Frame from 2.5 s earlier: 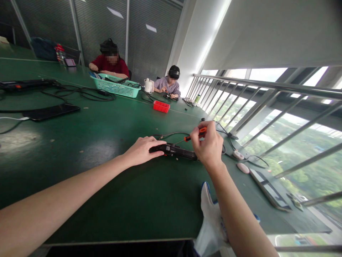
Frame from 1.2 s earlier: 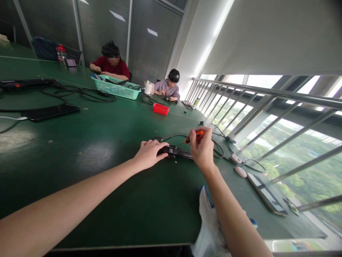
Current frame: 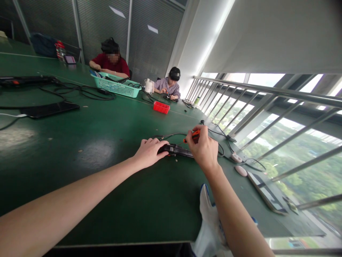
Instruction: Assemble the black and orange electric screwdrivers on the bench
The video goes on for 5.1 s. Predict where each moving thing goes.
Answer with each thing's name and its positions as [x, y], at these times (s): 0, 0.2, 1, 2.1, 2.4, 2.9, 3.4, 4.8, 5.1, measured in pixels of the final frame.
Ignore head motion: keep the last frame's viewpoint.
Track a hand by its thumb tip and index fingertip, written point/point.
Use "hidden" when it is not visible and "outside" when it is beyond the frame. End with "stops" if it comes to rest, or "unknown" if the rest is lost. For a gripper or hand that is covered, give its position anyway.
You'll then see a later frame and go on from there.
small orange-handled screwdriver: [192, 136] [192, 136] [189, 142] [180, 142] [192, 138] [196, 137] [195, 133] [179, 141] [179, 141]
black corded electric screwdriver: [177, 151] [177, 150] [176, 150] [172, 150] [177, 150] [177, 150] [177, 150] [169, 149] [169, 149]
right hand: [190, 133]/[195, 131] [191, 134]/[193, 129] [184, 139]/[186, 138] [175, 141]/[179, 137] [188, 136]/[192, 134] [191, 135]/[194, 134] [188, 136]/[194, 128] [176, 142]/[178, 138] [177, 144]/[176, 139]

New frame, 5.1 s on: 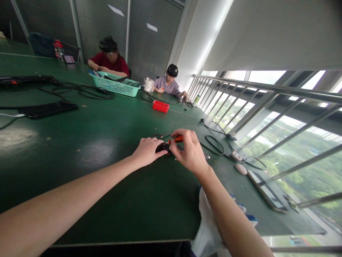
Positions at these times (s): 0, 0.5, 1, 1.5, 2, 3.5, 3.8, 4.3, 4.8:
small orange-handled screwdriver: [177, 139] [182, 146] [207, 144] [185, 144] [181, 147] [194, 143] [200, 141] [208, 145] [212, 149]
black corded electric screwdriver: [167, 148] [174, 147] [209, 154] [228, 170] stops
black screwdriver housing half: hidden hidden hidden [187, 154] [174, 148] [191, 152] [197, 143] [204, 147] [209, 153]
left hand: [167, 152]/[164, 145] [160, 150]/[163, 139] [159, 150]/[160, 143] [161, 154]/[161, 138] [162, 158]/[160, 139] [158, 157]/[159, 140] [159, 158]/[165, 148] [166, 163]/[166, 164] [168, 172]/[174, 168]
right hand: [175, 143]/[174, 138] [178, 153]/[177, 142] [200, 151]/[206, 146] [178, 149]/[180, 144] [174, 156]/[173, 146] [183, 148]/[189, 143] [193, 147]/[196, 142] [203, 152]/[207, 146] [211, 153]/[207, 147]

